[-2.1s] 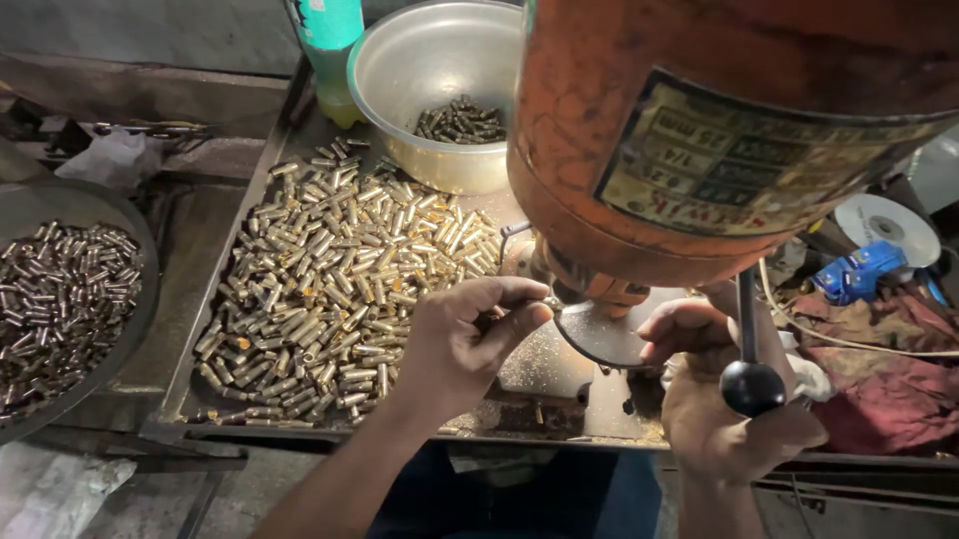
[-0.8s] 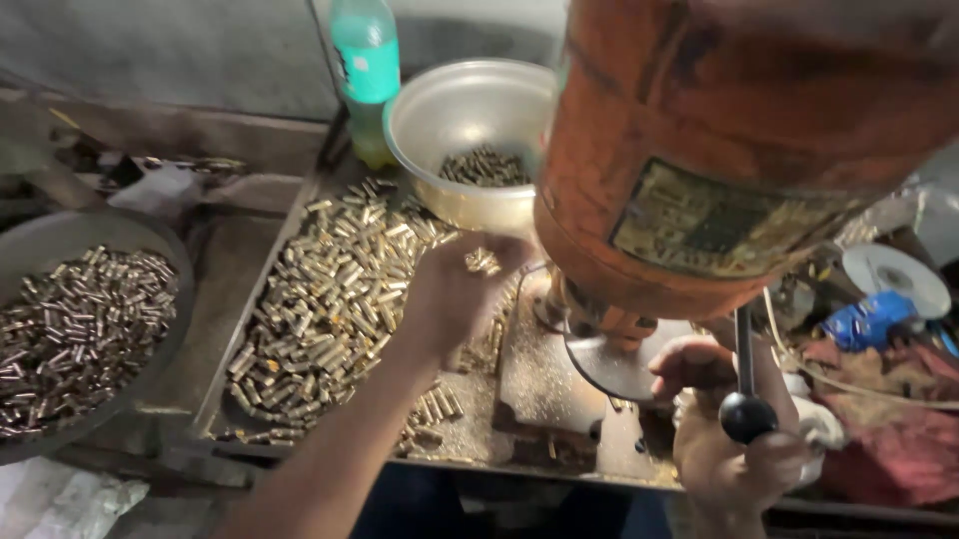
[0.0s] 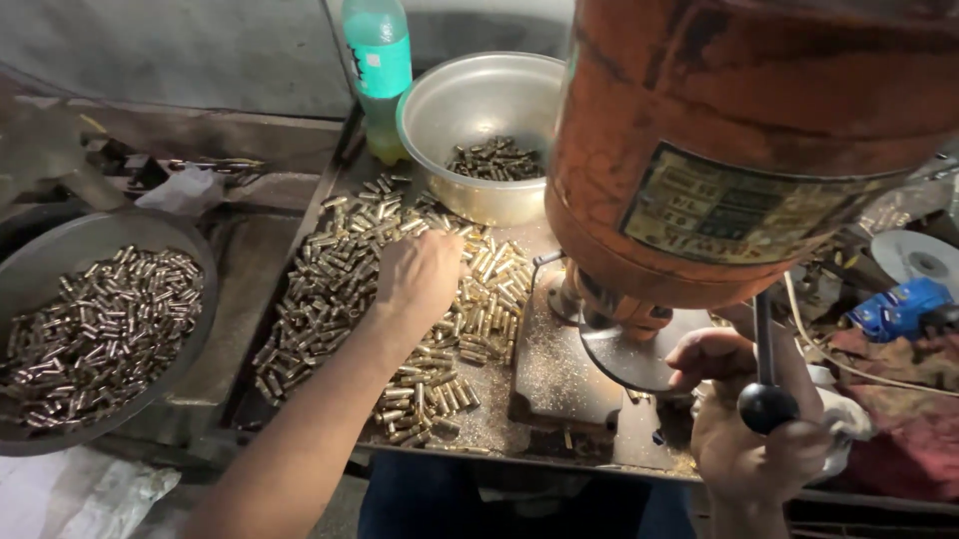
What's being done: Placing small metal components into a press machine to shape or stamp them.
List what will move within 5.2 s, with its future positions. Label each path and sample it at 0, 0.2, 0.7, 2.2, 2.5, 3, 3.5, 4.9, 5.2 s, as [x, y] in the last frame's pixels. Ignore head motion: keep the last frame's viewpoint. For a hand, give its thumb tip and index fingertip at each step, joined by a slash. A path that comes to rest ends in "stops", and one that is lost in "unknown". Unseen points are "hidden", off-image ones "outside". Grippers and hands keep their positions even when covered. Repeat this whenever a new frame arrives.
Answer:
press lever with black ball knob: [766, 406] [770, 409] [766, 416] [704, 366] [746, 408] [751, 407] [750, 406] [706, 373] [751, 413]
small brass cylinder: hidden hidden [542, 325] [569, 333] [564, 330] hidden hidden hidden hidden
small brass cylinder: hidden hidden hidden hidden hidden hidden [495, 282] [573, 335] [559, 324]
left hand: [458, 258]/[450, 254] [434, 251]/[446, 255] [532, 337]/[536, 323] [561, 336]/[560, 321] [557, 335]/[558, 320] [481, 282]/[481, 284] [502, 286]/[497, 270] [565, 339]/[558, 323] [555, 337]/[557, 317]
right hand: [827, 441]/[729, 313] [834, 443]/[737, 311] [828, 404]/[701, 303] [682, 357]/[683, 279] [785, 408]/[698, 277] [782, 400]/[693, 290] [794, 407]/[686, 309] [700, 368]/[690, 295] [820, 408]/[682, 311]

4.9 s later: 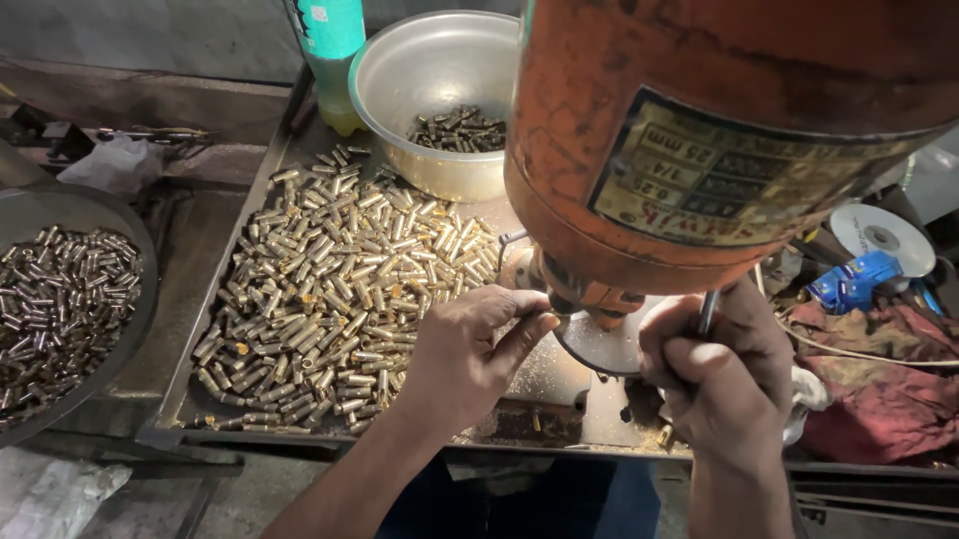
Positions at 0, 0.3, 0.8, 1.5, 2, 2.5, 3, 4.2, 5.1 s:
press lever with black ball knob: [697, 352] [748, 394] [747, 386] [743, 393] [701, 355] [738, 393] [744, 389] [700, 360] [748, 391]
small brass cylinder: hidden hidden hidden [554, 309] [558, 317] [530, 302] hidden hidden hidden
small brass cylinder: hidden hidden hidden hidden hidden hidden hidden [557, 313] [539, 299]
left hand: [550, 320]/[541, 303] [539, 318]/[541, 297] [459, 324]/[456, 309] [551, 319]/[546, 295] [549, 323]/[544, 302] [525, 325]/[529, 300] [435, 330]/[453, 325] [550, 321]/[544, 301] [535, 315]/[538, 297]
right hand: [692, 347]/[679, 270] [828, 390]/[673, 287] [810, 378]/[679, 290] [826, 394]/[672, 270] [700, 351]/[690, 272] [806, 380]/[681, 273] [805, 375]/[685, 288] [699, 356]/[689, 281] [816, 388]/[682, 262]

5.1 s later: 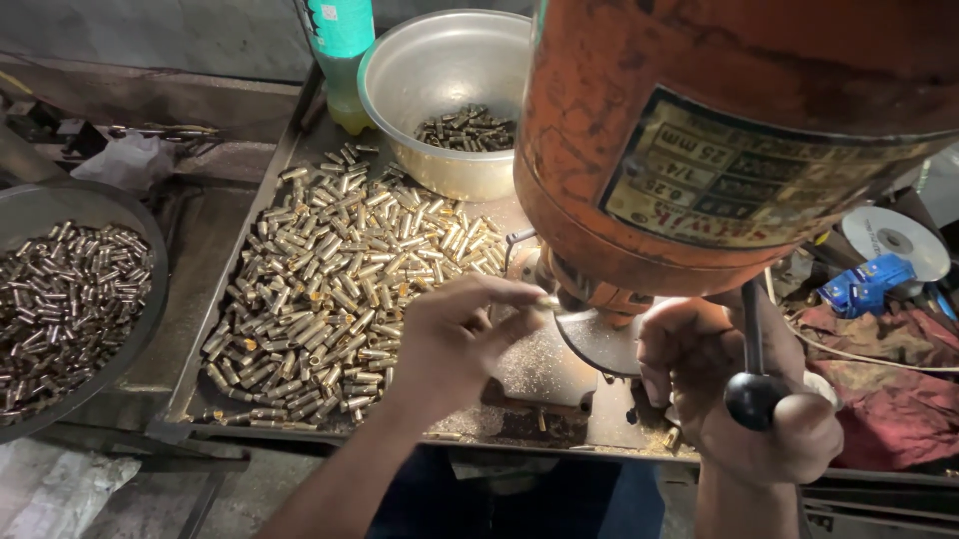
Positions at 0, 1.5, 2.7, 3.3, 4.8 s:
press lever with black ball knob: [757, 401] [725, 392] [749, 396] stops
left hand: [541, 320]/[544, 302] [554, 323]/[547, 304] [467, 282]/[467, 282] [453, 316]/[452, 323] [553, 326]/[549, 308]
right hand: [828, 400]/[690, 269] [747, 388]/[728, 274] [805, 398]/[700, 285] [804, 405]/[689, 290] [799, 400]/[691, 281]

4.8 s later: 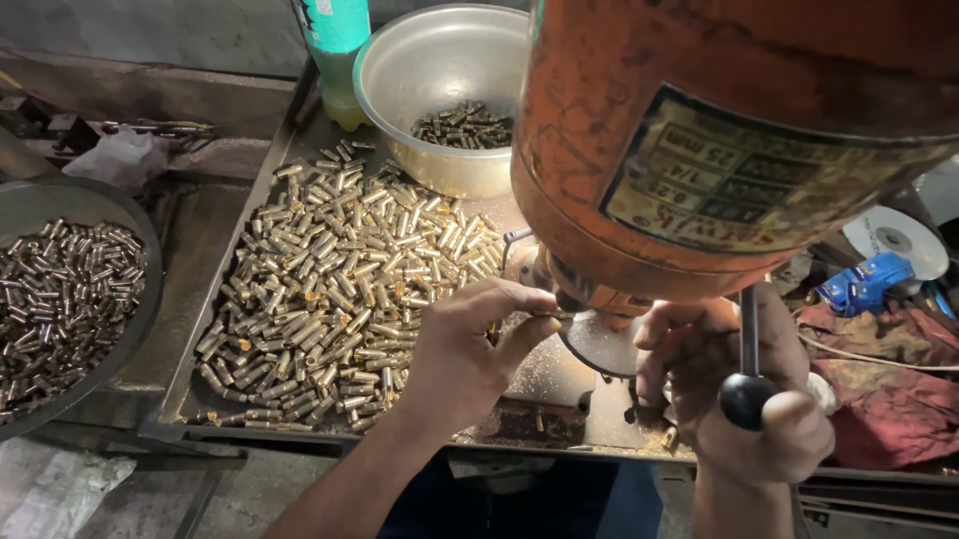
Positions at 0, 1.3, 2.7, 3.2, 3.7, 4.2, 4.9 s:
press lever with black ball knob: [749, 400] [759, 403] [760, 399] [753, 397] [757, 402] [726, 390] [752, 399]
small brass cylinder: hidden hidden hidden hidden [543, 309] [562, 316] [549, 313]
left hand: [554, 323]/[550, 304] [548, 333]/[550, 308] [451, 255]/[455, 260] [440, 264]/[437, 268] [537, 325]/[541, 295] [554, 324]/[550, 302] [551, 321]/[548, 295]
right hand: [806, 399]/[695, 278] [838, 404]/[687, 273] [845, 391]/[702, 261] [828, 391]/[689, 297] [834, 396]/[682, 286] [742, 372]/[708, 308] [823, 396]/[688, 298]

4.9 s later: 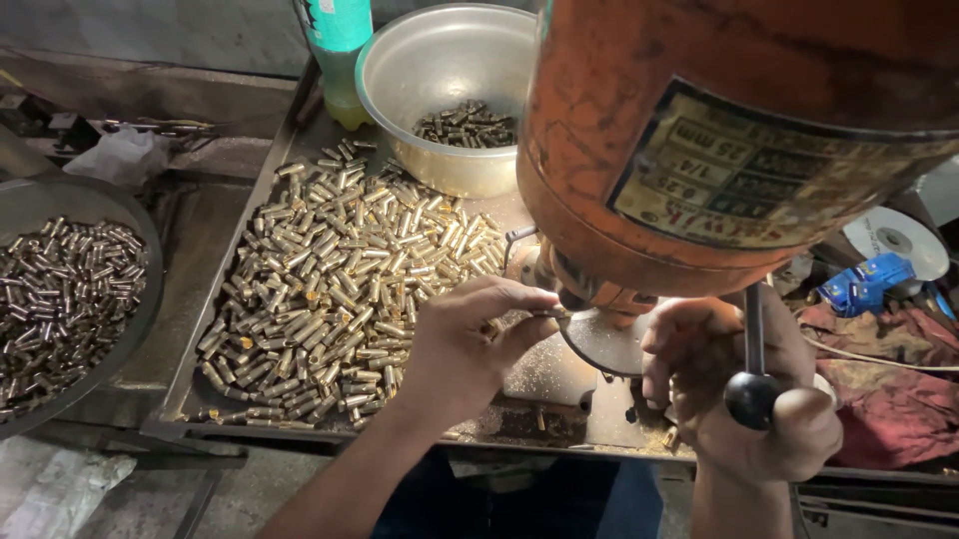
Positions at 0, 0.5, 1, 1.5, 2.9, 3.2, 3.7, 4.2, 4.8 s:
left hand: [555, 320]/[552, 295] [433, 281]/[437, 275] [441, 277]/[440, 280] [545, 328]/[551, 302] [406, 221]/[411, 234] [421, 268]/[417, 283] [424, 280]/[422, 280] [532, 297]/[541, 306] [552, 322]/[548, 299]
right hand: [828, 396]/[691, 298] [815, 386]/[688, 312] [824, 393]/[683, 313] [831, 394]/[698, 287] [837, 391]/[716, 276] [823, 385]/[726, 269] [824, 387]/[722, 268] [932, 449]/[743, 253] [781, 392]/[717, 254]

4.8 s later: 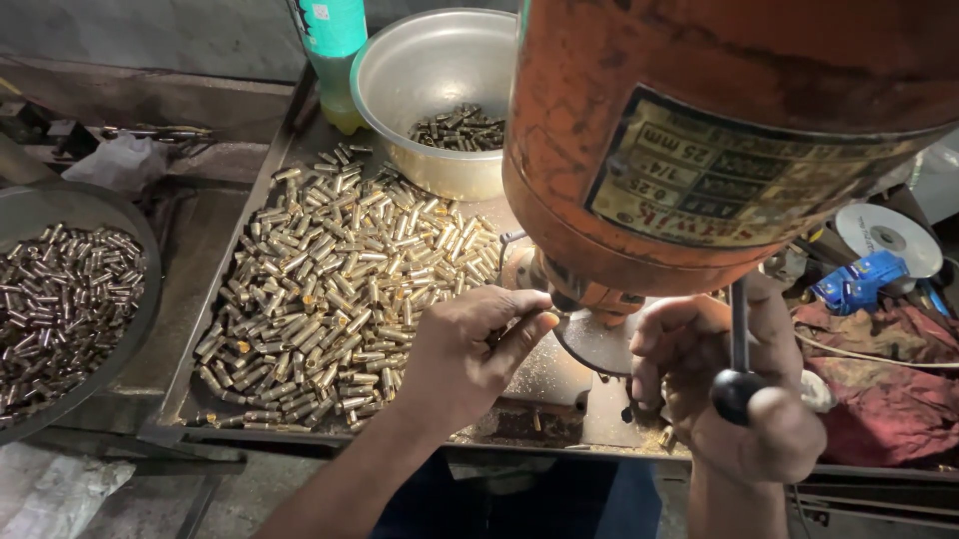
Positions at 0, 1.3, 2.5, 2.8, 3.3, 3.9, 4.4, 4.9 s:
press lever with black ball knob: [739, 397] [744, 392] [800, 394] [819, 405] outside stops
left hand: [548, 324]/[544, 300] [446, 276]/[448, 271] [414, 278]/[398, 265] [404, 282]/[387, 276] [397, 253]/[406, 249] [478, 222]/[476, 222] [474, 227]/[448, 240] [425, 241]/[418, 238]
right hand: [775, 391]/[711, 254] [807, 384]/[702, 261] [841, 404]/[767, 335] [837, 421]/[752, 307] [699, 439]/[690, 321] [713, 337]/[814, 254] [690, 316]/[799, 232] [604, 355]/[760, 295]

